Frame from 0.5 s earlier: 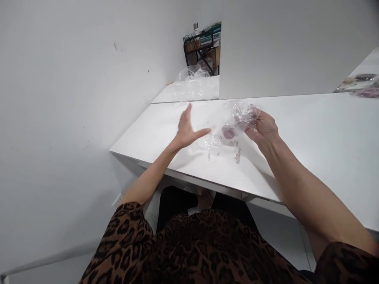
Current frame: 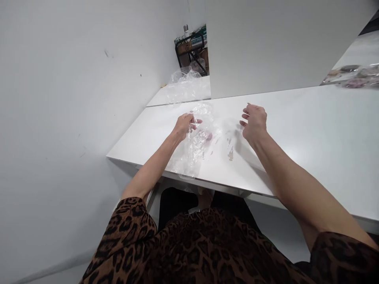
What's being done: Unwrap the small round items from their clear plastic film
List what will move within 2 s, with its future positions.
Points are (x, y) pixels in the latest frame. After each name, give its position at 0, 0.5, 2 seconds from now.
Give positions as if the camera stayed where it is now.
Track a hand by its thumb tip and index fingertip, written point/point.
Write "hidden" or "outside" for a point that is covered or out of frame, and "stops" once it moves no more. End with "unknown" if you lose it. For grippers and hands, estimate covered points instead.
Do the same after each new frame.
clear plastic film: (195, 140) (193, 111) (179, 84)
small round pink item: (209, 136) (204, 126) (227, 123)
left hand: (195, 112)/(193, 119) (175, 61)/(182, 73) (133, 22)/(144, 35)
right hand: (246, 102)/(248, 107) (232, 111)/(236, 111) (220, 123)/(231, 120)

